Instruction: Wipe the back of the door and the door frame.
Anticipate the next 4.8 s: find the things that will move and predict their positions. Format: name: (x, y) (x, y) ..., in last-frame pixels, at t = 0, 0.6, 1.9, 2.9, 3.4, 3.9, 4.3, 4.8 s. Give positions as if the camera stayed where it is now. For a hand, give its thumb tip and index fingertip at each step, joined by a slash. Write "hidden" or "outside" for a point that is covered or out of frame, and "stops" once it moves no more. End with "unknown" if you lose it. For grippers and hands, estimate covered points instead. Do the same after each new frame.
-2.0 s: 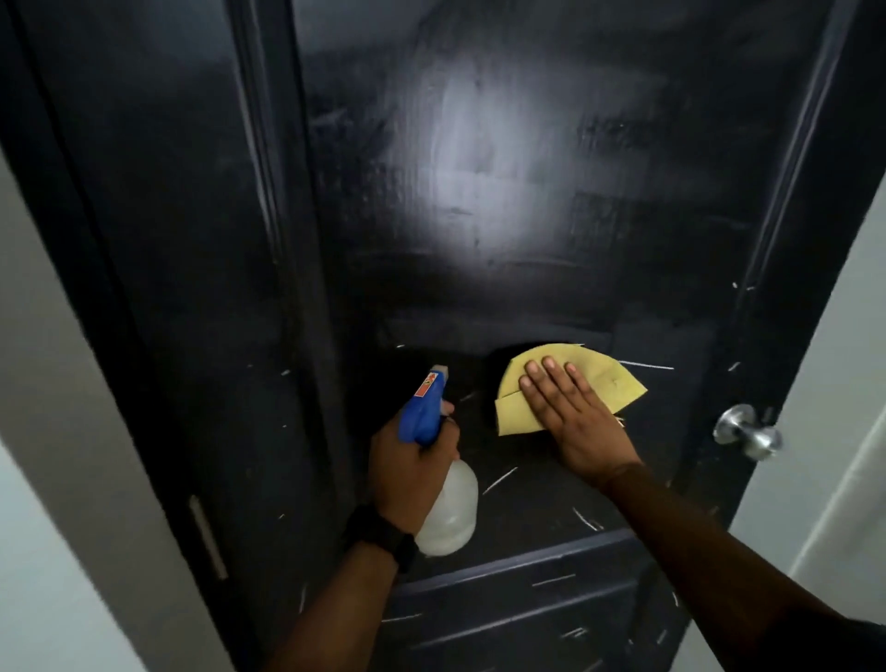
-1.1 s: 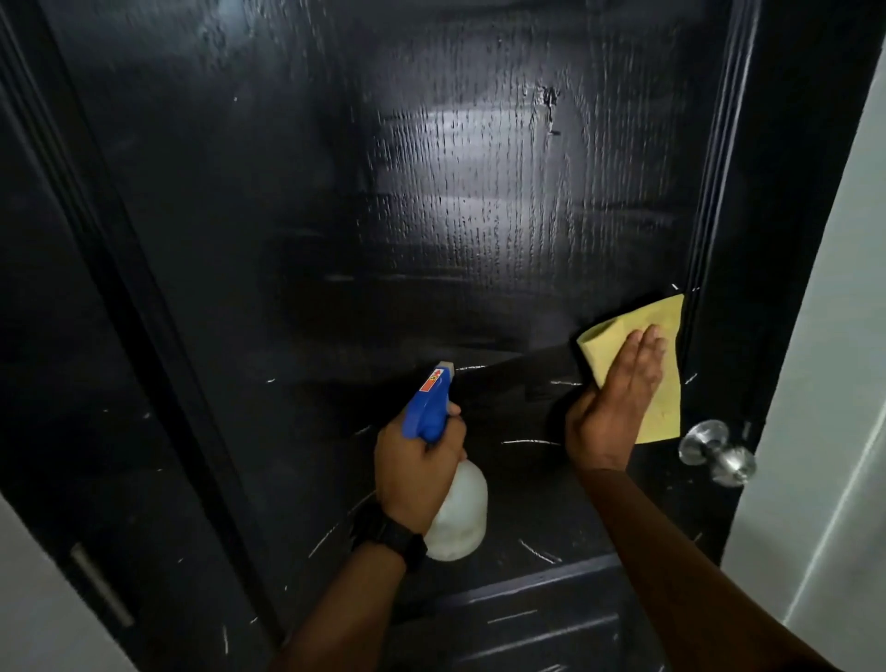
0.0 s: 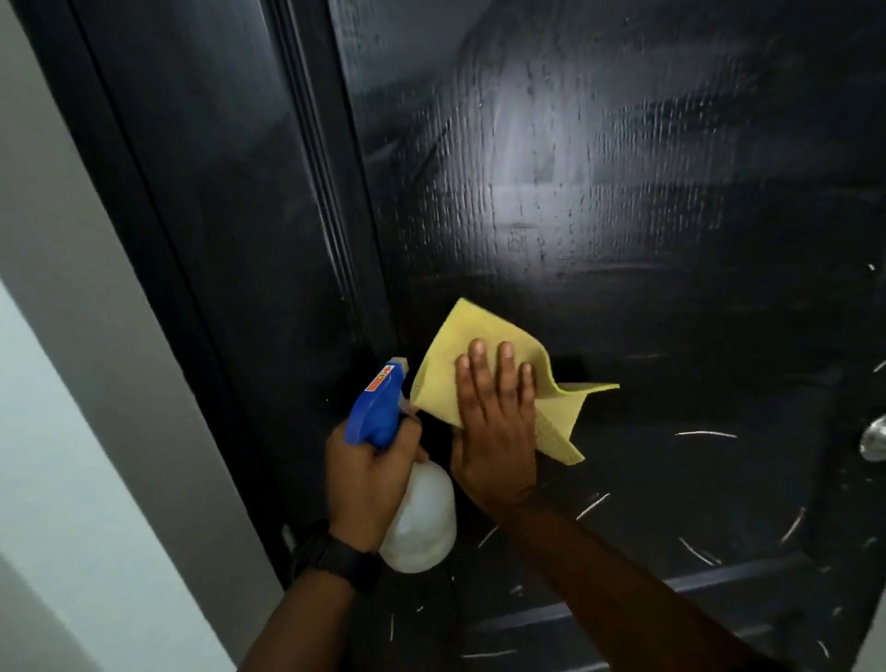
white spray bottle with blue trigger: (403, 471) (490, 485) (792, 413) (806, 404) (833, 426) (866, 460) (869, 457) (849, 461)
yellow cleaning cloth: (496, 377) (624, 443) outside outside (819, 473) outside outside outside
left hand: (416, 415)/(416, 409) (496, 439)/(500, 425) (787, 365)/(808, 352) (803, 355)/(822, 347) (839, 379)/(851, 373) (862, 418)/outside (884, 411)/(884, 397) (868, 421)/(858, 408)
right hand: (452, 414)/(464, 350) (640, 480)/(578, 446) (837, 320)/(868, 266) (863, 324)/outside (776, 508)/(798, 450) outside outside outside

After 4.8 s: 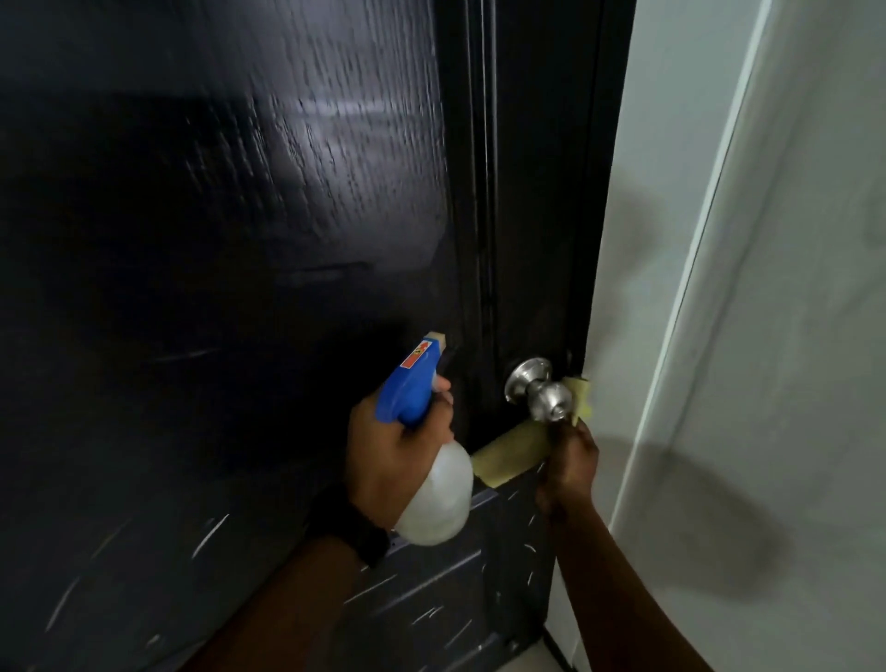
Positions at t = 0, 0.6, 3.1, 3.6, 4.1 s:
white spray bottle with blue trigger: (426, 443) (451, 532) outside outside outside
yellow cleaning cloth: (529, 441) (567, 481) (293, 533) (187, 556) (170, 570)
left hand: (449, 395)/(443, 381) (479, 485)/(472, 492) outside/(77, 670) outside outside
right hand: (555, 423)/(547, 411) (588, 455)/(568, 452) (243, 526)/(284, 487) (146, 580)/(155, 533) (113, 583)/(142, 523)

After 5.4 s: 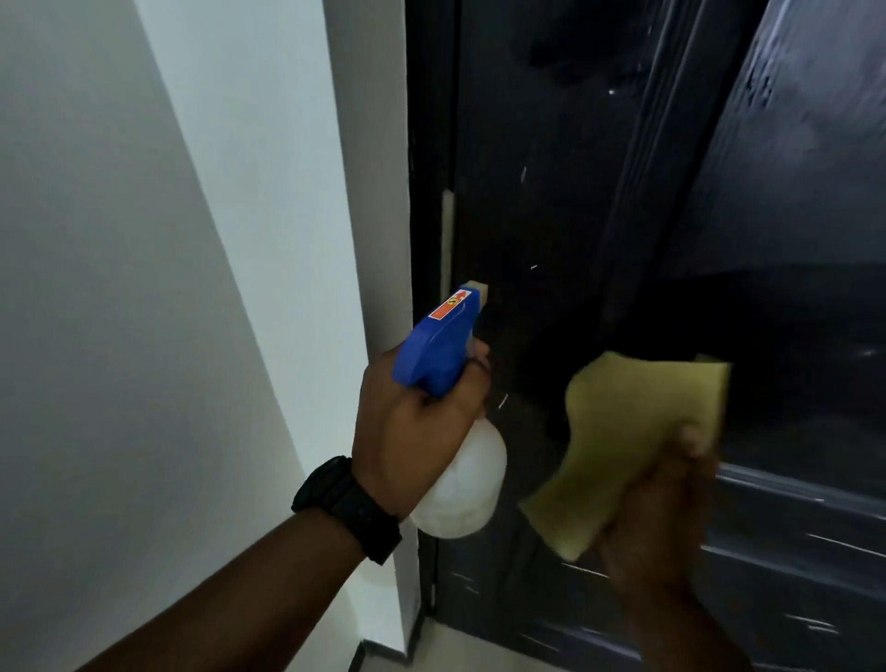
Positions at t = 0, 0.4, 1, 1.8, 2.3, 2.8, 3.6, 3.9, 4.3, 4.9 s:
white spray bottle with blue trigger: (450, 416) (446, 402) (460, 362) (661, 442) outside outside (849, 540) (860, 562) (871, 575) (754, 550)
yellow cleaning cloth: hidden (668, 123) (620, 153) (783, 302) outside outside outside outside outside outside
left hand: (485, 352)/(483, 349) (473, 329)/(464, 338) (489, 300)/(481, 306) (707, 390)/(688, 375) outside outside outside outside outside (848, 531)/(827, 507)

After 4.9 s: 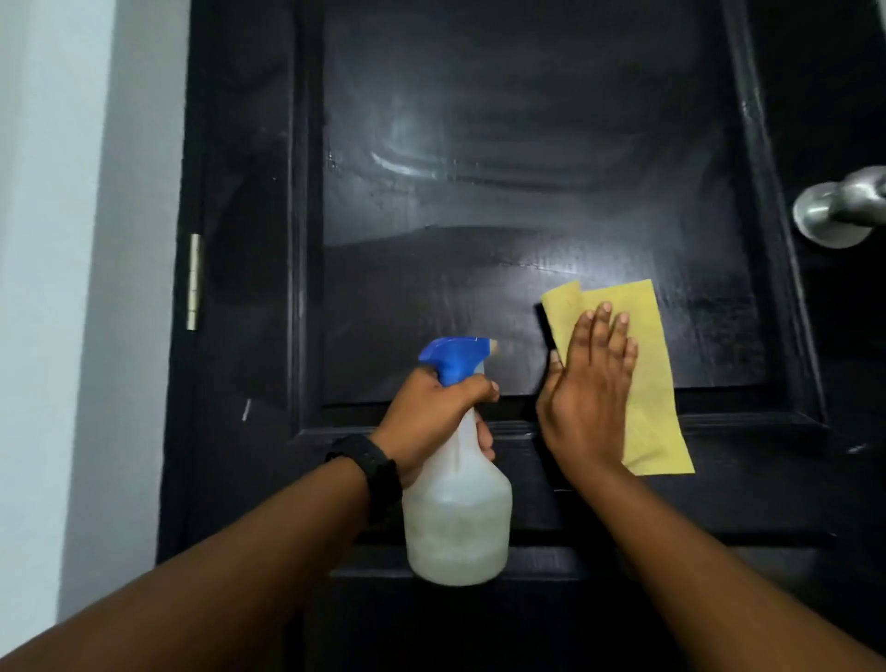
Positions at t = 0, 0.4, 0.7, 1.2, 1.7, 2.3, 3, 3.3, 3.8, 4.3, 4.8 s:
white spray bottle with blue trigger: (457, 464) (286, 474) (183, 477) (188, 557) (229, 557) (529, 605) (737, 626) (809, 579) (822, 548) (867, 658) outside
yellow cleaning cloth: (623, 371) (444, 361) (310, 351) (285, 372) (350, 449) (730, 489) outside outside outside outside outside
left hand: (491, 391)/(487, 393) (328, 404)/(329, 409) (229, 409)/(232, 416) (229, 476)/(229, 471) (283, 468)/(272, 466) (562, 509)/(559, 493) (759, 529)/(759, 533) (844, 501)/(854, 524) (858, 477)/(852, 500) (884, 575)/outside outside
right hand: (558, 355)/(594, 314) (386, 356)/(412, 310) (240, 382)/(261, 329) (227, 409)/(229, 353) (312, 528)/(297, 477) (789, 562)/(733, 490) outside (857, 380)/(876, 333) (873, 382)/outside (873, 531)/(882, 468) outside

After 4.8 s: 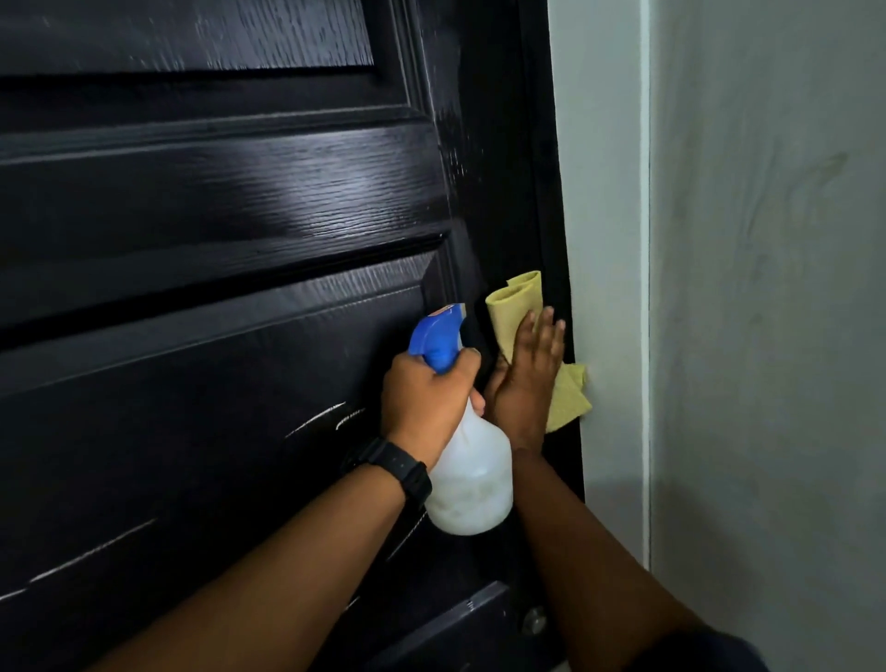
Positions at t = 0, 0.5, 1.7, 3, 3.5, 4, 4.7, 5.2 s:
white spray bottle with blue trigger: (461, 424) (459, 423) (59, 651) outside outside outside outside outside
yellow cleaning cloth: (537, 352) (534, 315) (267, 452) (161, 511) (37, 554) outside outside outside
left hand: (473, 353)/(479, 386) (475, 347)/(477, 389) (92, 551)/(91, 551) outside outside outside outside outside
right hand: (504, 354)/(531, 309) (521, 345)/(540, 331) (211, 464)/(226, 454) (104, 520)/(125, 507) outside outside outside outside

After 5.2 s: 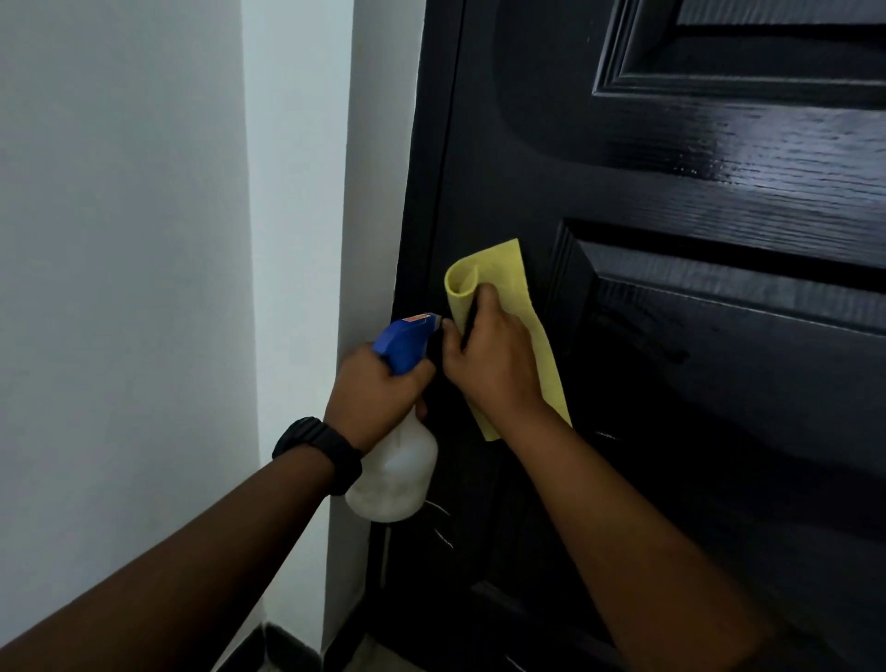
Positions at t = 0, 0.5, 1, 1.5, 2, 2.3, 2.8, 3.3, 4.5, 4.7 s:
white spray bottle with blue trigger: (396, 421) (383, 447) (426, 461) (435, 481) (572, 502) (742, 581) outside outside outside outside
yellow cleaning cloth: (504, 333) (497, 383) (486, 394) (493, 411) (646, 477) (876, 562) outside outside outside outside
left hand: (428, 362)/(436, 352) (409, 395)/(406, 392) (449, 407)/(441, 425) (465, 422)/(456, 429) (613, 447)/(599, 447) (783, 524)/(803, 518) outside outside outside outside
right hand: (444, 316)/(465, 305) (440, 409)/(433, 398) (500, 443)/(487, 426) (506, 440)/(470, 407) (684, 528)/(629, 479) outside/(847, 555) outside outside outside outside

